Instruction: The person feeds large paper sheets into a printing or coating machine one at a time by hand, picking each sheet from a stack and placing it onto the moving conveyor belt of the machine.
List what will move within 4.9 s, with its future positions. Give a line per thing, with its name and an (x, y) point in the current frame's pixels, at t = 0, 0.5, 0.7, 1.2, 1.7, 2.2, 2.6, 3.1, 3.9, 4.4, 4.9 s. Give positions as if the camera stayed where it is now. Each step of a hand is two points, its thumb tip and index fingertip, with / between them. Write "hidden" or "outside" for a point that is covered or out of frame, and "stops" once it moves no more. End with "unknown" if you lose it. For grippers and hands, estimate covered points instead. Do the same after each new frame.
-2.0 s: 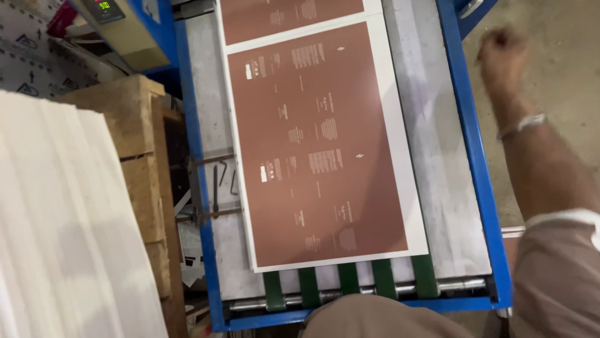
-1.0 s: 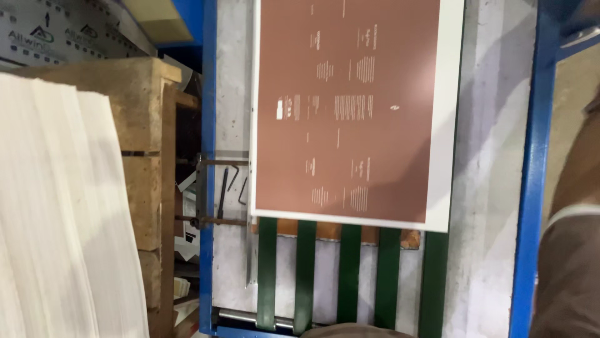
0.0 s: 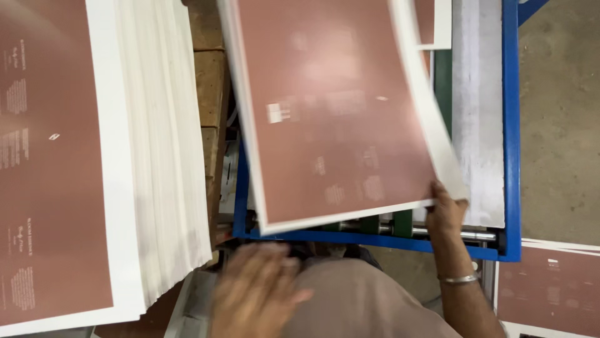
brown printed sheet with white border: (333, 80) (377, 99) (386, 84) (407, 232) (407, 232) hidden hidden hidden hidden hidden hidden
brown printed sheet with white border: (52, 131) (42, 167) (49, 185) (15, 193) (285, 246) (384, 164) (381, 173) (341, 203) (341, 203) hidden hidden
brown printed sheet with white border: hidden hidden hidden (116, 257) (116, 257) (35, 216) (42, 210) outside (334, 148) (402, 121) (393, 110)
brown printed sheet with white border: hidden hidden hidden hidden hidden hidden hidden hidden outside (16, 238) (35, 221)
left hand: (306, 293)/(281, 261) (150, 305)/(117, 291) (150, 290)/(132, 285) (70, 322)/(61, 303) outside/(274, 301) (143, 252)/(122, 252) (123, 264)/(121, 264) (91, 316)/(80, 288) (255, 326)/(201, 292) (113, 250)/(103, 254) (112, 260)/(100, 264)
right hand: (438, 184)/(450, 185) (468, 192)/(481, 184) (474, 156)/(486, 153) (430, 191)/(418, 181) (429, 186)/(434, 170) (476, 239)/(489, 230) (470, 214)/(483, 207) (445, 189)/(436, 183) (457, 188)/(457, 170) (486, 227)/(495, 222) (482, 211)/(489, 208)

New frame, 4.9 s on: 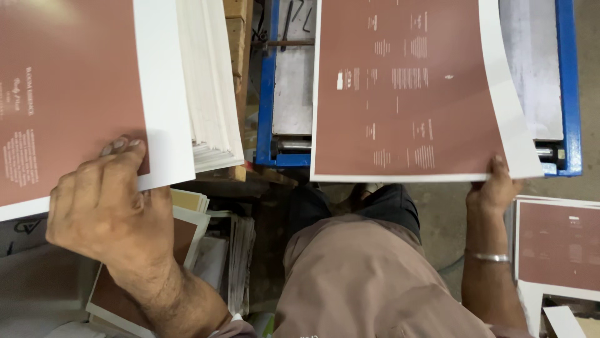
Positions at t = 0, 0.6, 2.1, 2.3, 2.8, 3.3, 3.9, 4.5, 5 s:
brown printed sheet with white border: (408, 56) (405, 29) hidden hidden hidden hidden hidden hidden hidden
brown printed sheet with white border: (80, 80) (8, 77) (405, 71) (410, 58) (379, 52) (379, 52) hidden hidden hidden
brown printed sheet with white border: hidden (111, 93) (75, 73) (74, 70) (25, 100) (210, 89) (407, 45) (405, 71) (405, 30)
brown printed sheet with white border: hidden hidden hidden hidden hidden outside (35, 88) (70, 63) (52, 82)
left hand: (146, 152)/(135, 152) (62, 151)/(58, 121) (161, 151)/(132, 142) (153, 156)/(138, 145) (105, 149)/(84, 126) (375, 194)/(363, 148) (165, 134)/(145, 115) (151, 141)/(135, 123) (153, 151)/(136, 150)
right hand: (495, 156)/(503, 153) (446, 143)/(434, 138) (487, 194)/(500, 187) (490, 168)/(500, 162) (451, 147)/(443, 145) (420, 147)/(402, 133) (494, 146)/(504, 138) (495, 191)/(506, 184) (463, 141)/(454, 139)

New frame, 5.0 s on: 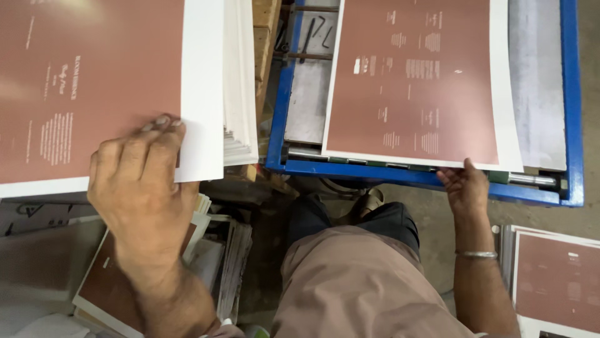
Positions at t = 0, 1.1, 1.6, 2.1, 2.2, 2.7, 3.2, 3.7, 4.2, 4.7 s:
brown printed sheet with white border: (417, 52) (493, 31) hidden hidden hidden hidden hidden hidden hidden hidden
brown printed sheet with white border: (98, 70) (385, 66) (416, 91) (420, 67) (418, 61) (409, 41) (409, 41) hidden hidden hidden
brown printed sheet with white border: hidden (92, 69) (119, 60) (113, 66) (110, 66) (124, 90) (288, 85) (410, 66) (407, 64) (411, 46)
brown printed sheet with white border: hidden hidden hidden hidden hidden hidden (69, 74) (105, 63) (125, 58) (108, 73)
left hand: (181, 141)/(166, 139) (218, 142)/(183, 105) (183, 133)/(181, 124) (192, 136)/(182, 135) (189, 135)/(183, 130) (214, 143)/(201, 129) (308, 204)/(285, 161) (178, 117)/(172, 107) (167, 136)/(163, 123) (154, 149)/(140, 131)
right hand: (470, 160)/(461, 158) (493, 157)/(502, 146) (501, 222)/(508, 214) (501, 171)/(505, 164) (487, 166)/(487, 162) (436, 157)/(421, 145) (460, 136)/(461, 122) (508, 183)/(516, 177) (501, 201)/(511, 195) (468, 165)/(461, 163)

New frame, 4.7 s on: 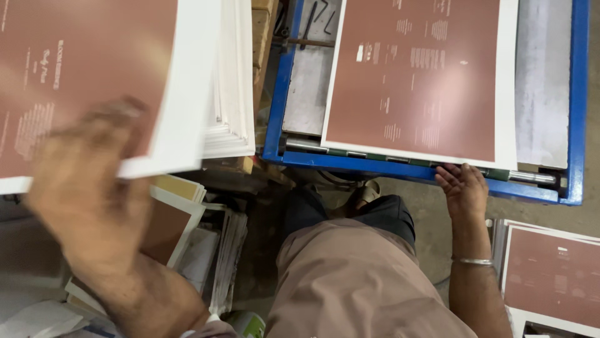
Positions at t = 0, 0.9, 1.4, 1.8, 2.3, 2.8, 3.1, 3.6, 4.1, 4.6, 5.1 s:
brown printed sheet with white border: (94, 66) (360, 72) (428, 79) (417, 77) (424, 48) (472, 40) (472, 40) hidden hidden hidden hidden
brown printed sheet with white border: hidden (73, 69) (103, 51) (115, 45) (106, 53) (191, 96) (268, 87) (426, 67) (417, 85) (419, 52) (448, 53)
brown printed sheet with white border: hidden hidden hidden hidden hidden hidden (37, 61) (104, 44) (117, 41) (99, 50) (155, 112)
left hand: (146, 149)/(131, 128) (291, 190)/(260, 149) (185, 114)/(169, 100) (170, 122)/(165, 114) (171, 130)/(155, 113) (354, 169)/(340, 138) (354, 220)/(334, 163) (199, 119)/(168, 86) (177, 125)/(165, 106) (149, 129)/(133, 101) (344, 141)/(336, 107)
right hand: (468, 164)/(462, 162) (476, 142)/(487, 127) (499, 203)/(504, 201) (496, 203)/(504, 199) (467, 156)/(458, 154) (431, 185)/(403, 146) (452, 134)/(447, 121) (507, 180)/(513, 175) (502, 212)/(510, 204) (473, 159)/(467, 155) (428, 171)/(400, 137)

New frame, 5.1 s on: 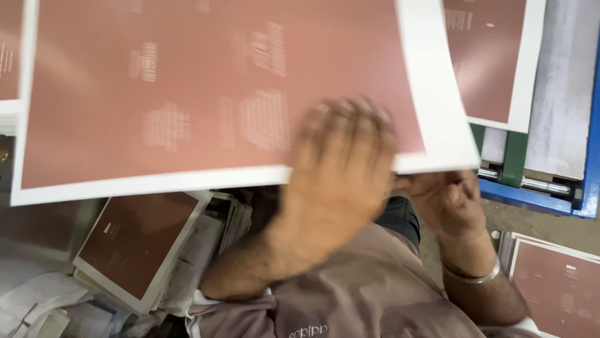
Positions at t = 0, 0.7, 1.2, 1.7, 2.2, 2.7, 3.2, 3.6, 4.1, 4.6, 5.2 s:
brown printed sheet with white border: (230, 75) (451, 60) (450, 84) (474, 53) outside outside outside outside outside hidden hidden
brown printed sheet with white border: (9, 52) (126, 24) (154, 10) outside outside outside (423, 15) (444, 92) (440, 62) (481, 19) (481, 19)
brown printed sheet with white border: hidden hidden hidden hidden hidden (250, 42) (250, 42) outside outside (164, 7) (417, 11)
left hand: (371, 139)/(367, 104) (220, 99)/(196, 52) (195, 87)/(195, 83) (189, 93)/(191, 95) (159, 72)/(147, 48) (193, 30)/(184, 18) (347, 201)/(319, 145) (216, 69)/(208, 48) (199, 73)/(193, 57) (320, 107)/(321, 70) (230, 88)/(185, 28)
right hand: (450, 178)/(424, 142) (521, 172)/(531, 167) (505, 232)/(514, 226) (513, 180)/(520, 173) (455, 158)/(445, 147) (422, 157)/(394, 126) (493, 135)/(507, 123) (500, 213)/(516, 208) (494, 162)/(502, 158) (458, 149)/(432, 129) (510, 142)/(524, 132)

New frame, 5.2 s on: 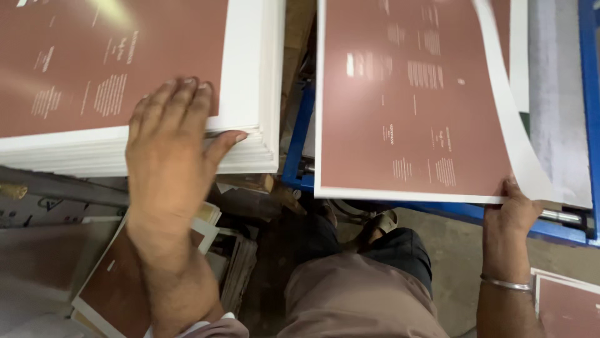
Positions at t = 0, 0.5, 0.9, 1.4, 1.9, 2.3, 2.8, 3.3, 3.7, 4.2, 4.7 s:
brown printed sheet with white border: (412, 70) (447, 126) (450, 116) (453, 81) (453, 81) (453, 81) (453, 81) hidden hidden hidden hidden
brown printed sheet with white border: (122, 47) (154, 33) (151, 33) (126, 53) (154, 67) (358, 91) (444, 117) (441, 101) (479, 31) stops
brown printed sheet with white border: hidden hidden hidden hidden hidden (116, 52) (148, 39) (157, 36) (125, 35) (232, 65) (391, 98)
left hand: (248, 141)/(211, 94) (216, 111)/(202, 90) (207, 122)/(193, 103) (228, 141)/(207, 107) (215, 123)/(218, 109) (386, 255)/(372, 201) (232, 122)/(220, 106) (216, 124)/(201, 111) (205, 131)/(202, 116) (373, 182)/(365, 144) (289, 173)/(259, 124)
right hand: (512, 179)/(524, 169) (517, 251)/(527, 248) (519, 229)/(531, 227) (498, 213)/(492, 209) (461, 200)/(443, 182) (465, 173)/(467, 161) (512, 232)/(520, 229) (512, 221)/(522, 217) (487, 208)/(484, 203) (431, 198)/(409, 166) (505, 182)/(516, 171)

